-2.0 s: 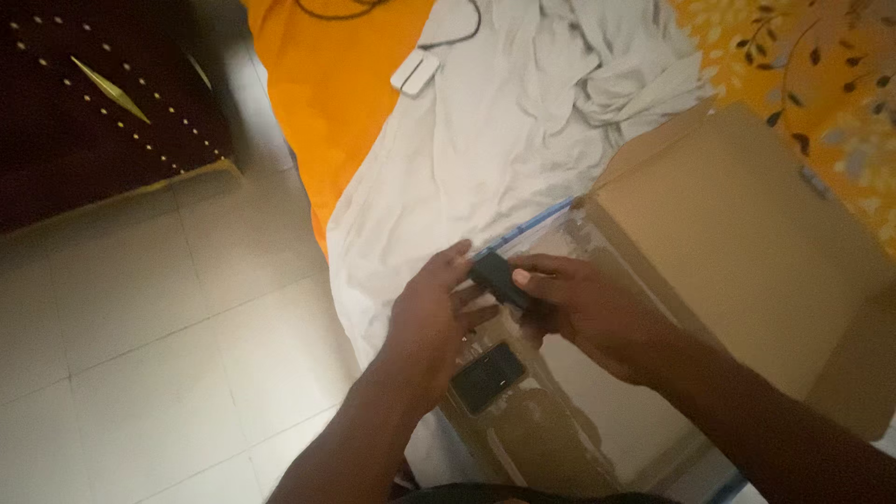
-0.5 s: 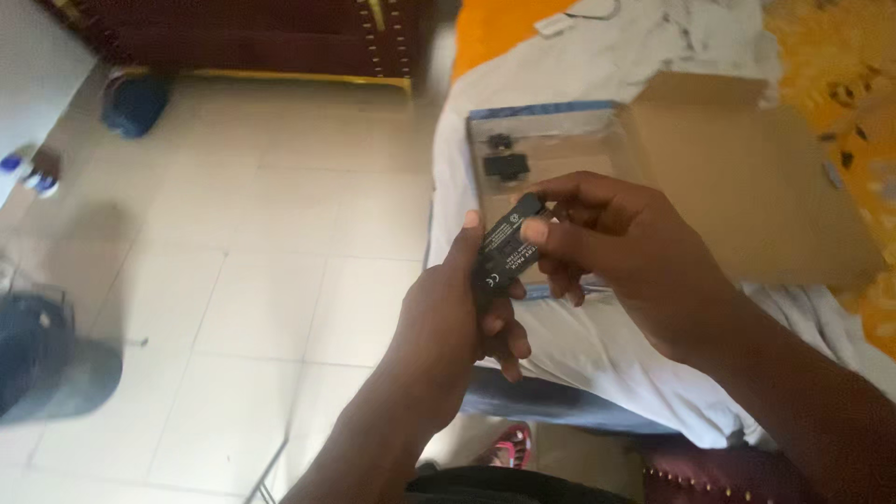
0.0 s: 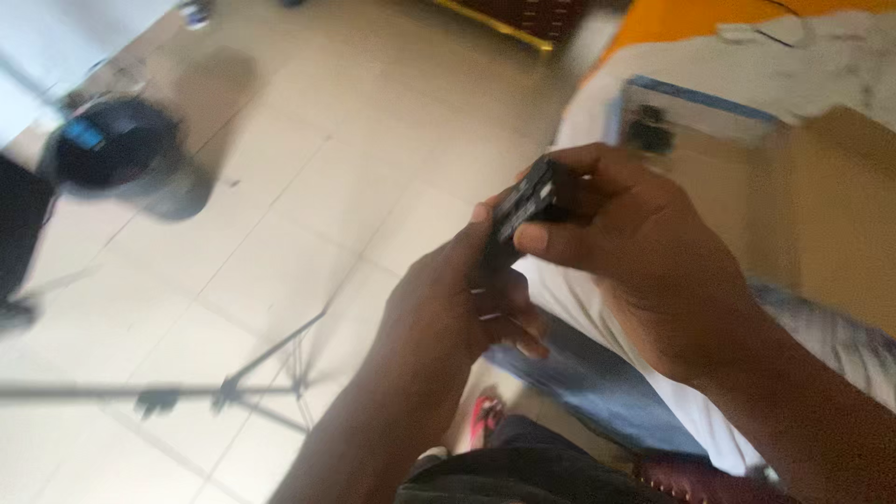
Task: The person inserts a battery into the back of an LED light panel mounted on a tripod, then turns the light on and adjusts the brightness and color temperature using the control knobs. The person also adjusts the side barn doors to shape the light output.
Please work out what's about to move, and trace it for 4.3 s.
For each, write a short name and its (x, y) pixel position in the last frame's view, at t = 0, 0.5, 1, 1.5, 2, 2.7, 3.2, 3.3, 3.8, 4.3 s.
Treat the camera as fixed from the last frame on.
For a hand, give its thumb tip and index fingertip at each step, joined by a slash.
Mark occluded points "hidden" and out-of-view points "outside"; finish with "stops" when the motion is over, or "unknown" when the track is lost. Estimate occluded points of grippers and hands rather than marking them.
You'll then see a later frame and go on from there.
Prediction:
black battery pack: (521, 216) (449, 385) (266, 493) outside outside outside outside outside outside outside
left hand: (473, 215)/(524, 236) (321, 490)/(397, 405) outside/(225, 470) outside outside outside outside outside outside outside
right hand: (534, 237)/(529, 183) (443, 465)/(410, 384) outside/(204, 475) outside/(3, 464) (61, 448)/(81, 464) (76, 486)/outside (31, 479)/(96, 469) outside/(46, 480) outside/(11, 472) outside

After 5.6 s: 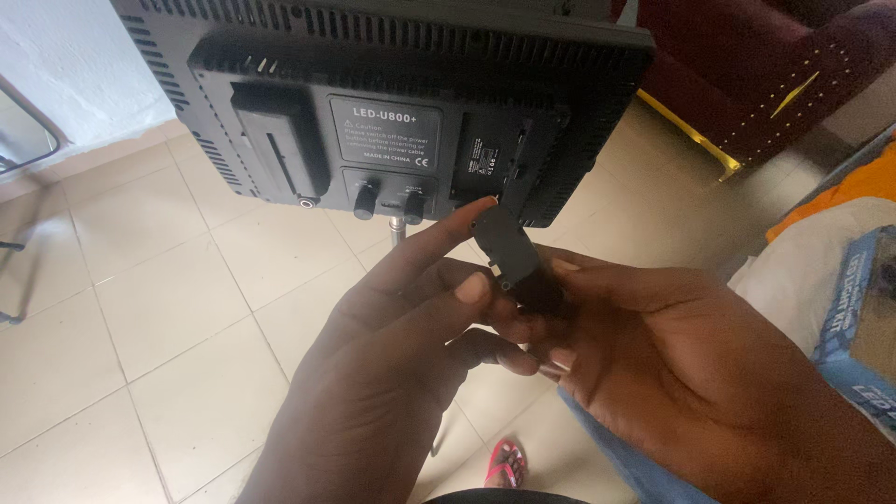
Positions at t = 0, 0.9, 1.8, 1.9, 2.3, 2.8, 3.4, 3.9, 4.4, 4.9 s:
black battery pack: (517, 260) (526, 163) (544, 157) (526, 149) (490, 155) (493, 162) (488, 147) (493, 164) (496, 168) (512, 153)
left hand: (477, 277)/(491, 225) (462, 300)/(454, 225) (449, 214)/(466, 194) (445, 214)/(465, 195) (445, 219)/(465, 197) (444, 212)/(472, 205) (452, 207)/(478, 202) (455, 207)/(477, 197) (467, 235)/(494, 222) (457, 217)/(479, 210)
right hand: (569, 251)/(510, 270) (544, 178)/(546, 103) (576, 176)/(589, 102) (548, 175)/(555, 90) (503, 171)/(496, 100) (505, 178)/(497, 117) (500, 166)/(487, 96) (500, 185)/(484, 111) (507, 197)/(499, 136) (530, 186)/(525, 112)

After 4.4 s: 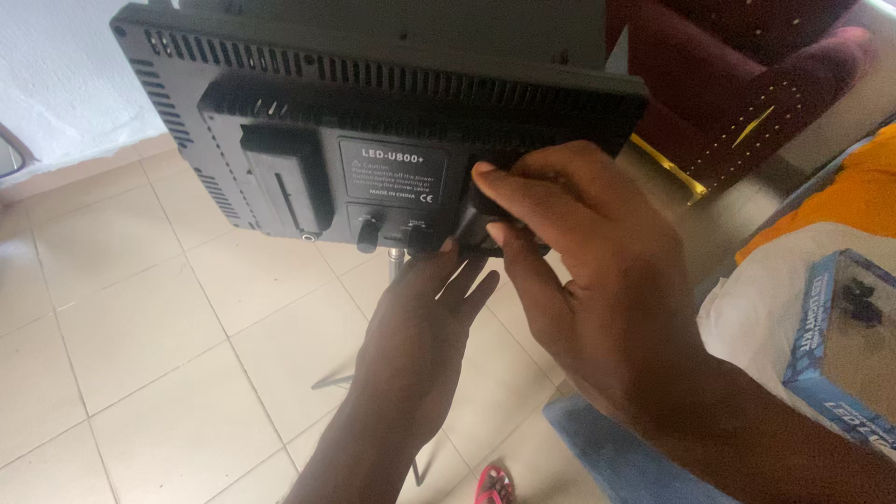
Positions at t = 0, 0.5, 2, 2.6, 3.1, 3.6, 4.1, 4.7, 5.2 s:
black battery pack: (486, 207) (501, 195) (491, 187) (487, 203) (490, 209) (489, 210) (489, 213) (585, 198) (516, 217)
left hand: (457, 262)/(481, 247) (447, 247)/(467, 236) (449, 241)/(468, 246) (455, 248)/(466, 235) (468, 278)/(472, 255) (448, 256)/(467, 246) (443, 248)/(470, 250) (455, 287)/(465, 245) (433, 247)/(458, 239)
right hand: (497, 233)/(488, 178) (518, 224)/(512, 159) (500, 210)/(491, 144) (502, 224)/(482, 168) (505, 223)/(491, 168) (501, 238)/(499, 181) (500, 242)/(494, 182) (627, 228)/(594, 200) (523, 234)/(521, 184)

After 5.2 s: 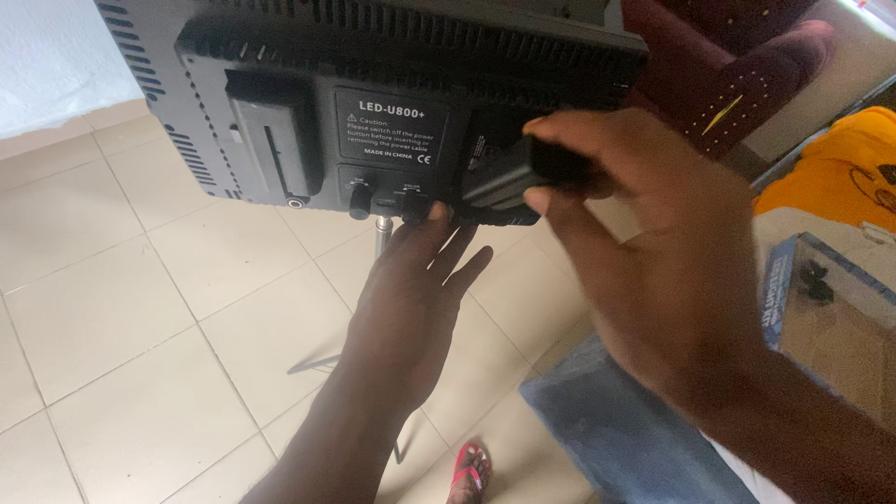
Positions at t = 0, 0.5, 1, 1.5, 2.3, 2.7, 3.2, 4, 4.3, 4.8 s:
black battery pack: (521, 172) (537, 217) (514, 210) (487, 210) (503, 218) (507, 212) (513, 184) (502, 150) stops
left hand: (428, 213)/(451, 209) (466, 212)/(522, 227) (464, 195)/(498, 207) (439, 176)/(484, 204) (449, 183)/(489, 213) (453, 185)/(493, 220) (457, 162)/(508, 188) (453, 200)/(449, 176) (452, 202)/(455, 184) (458, 197)/(452, 180)
right hand: (527, 190)/(528, 137) (537, 250)/(531, 187) (612, 184)/(634, 145) (520, 186)/(557, 130) (527, 189)/(583, 141) (593, 238)/(619, 162) (512, 205)/(511, 153) (503, 171)/(502, 100) (511, 165)/(506, 99) (503, 163)/(496, 91)

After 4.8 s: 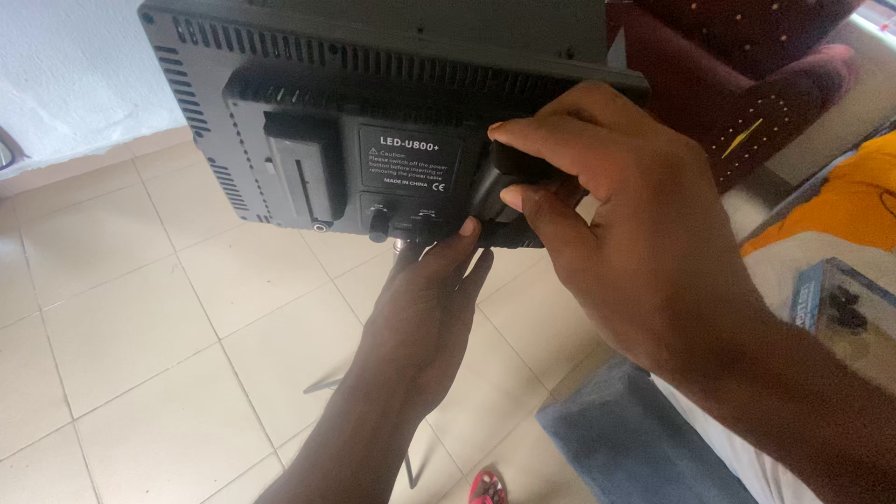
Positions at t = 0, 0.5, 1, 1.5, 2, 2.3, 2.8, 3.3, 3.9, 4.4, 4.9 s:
black battery pack: (507, 178) (509, 177) (504, 174) (506, 170) (510, 167) (517, 170) (527, 177) (517, 175) (506, 191) (504, 198) (500, 203)
left hand: (467, 223)/(463, 207) (468, 224)/(471, 203) (465, 229)/(463, 221) (470, 231)/(463, 201) (471, 221)/(466, 213) (467, 225)/(464, 197) (488, 245)/(482, 227) (469, 228)/(460, 200) (466, 228)/(465, 191) (478, 263)/(471, 250) (476, 252)/(462, 210)
right hand: (506, 195)/(500, 131) (518, 196)/(494, 142) (508, 198)/(495, 131) (518, 189)/(512, 123) (519, 176)/(518, 116) (533, 190)/(531, 126) (537, 195)/(542, 129) (524, 195)/(519, 130) (508, 215)/(504, 161) (512, 216)/(511, 160) (505, 206)/(509, 168)

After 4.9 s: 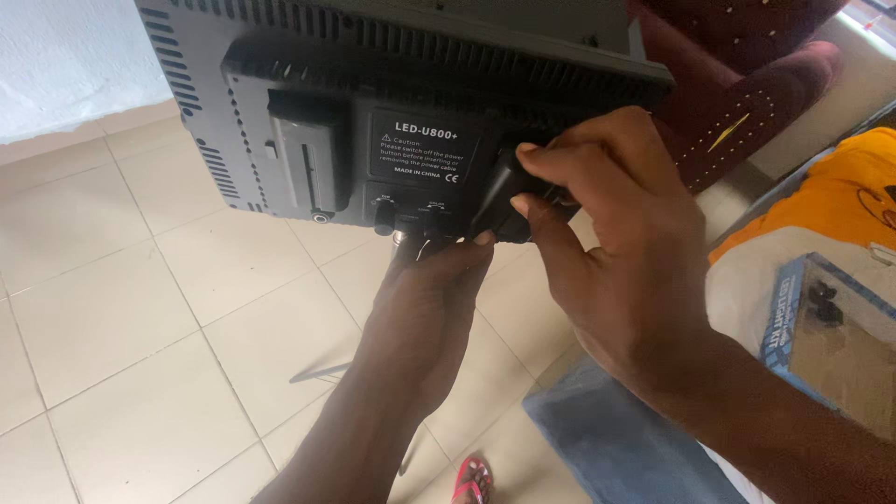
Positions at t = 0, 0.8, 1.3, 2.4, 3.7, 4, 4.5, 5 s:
left hand: (480, 241)/(464, 198) (478, 239)/(465, 203) (473, 240)/(455, 203) (467, 237)/(464, 203) (473, 239)/(474, 229) (464, 207)/(471, 194) (464, 208)/(479, 226) (487, 201)/(446, 239)
right hand: (514, 193)/(519, 153) (521, 187)/(533, 152) (526, 182)/(572, 55) (494, 236)/(545, 148) (502, 227)/(539, 144) (510, 239)/(549, 141) (514, 224)/(664, 83) (564, 203)/(625, 129)

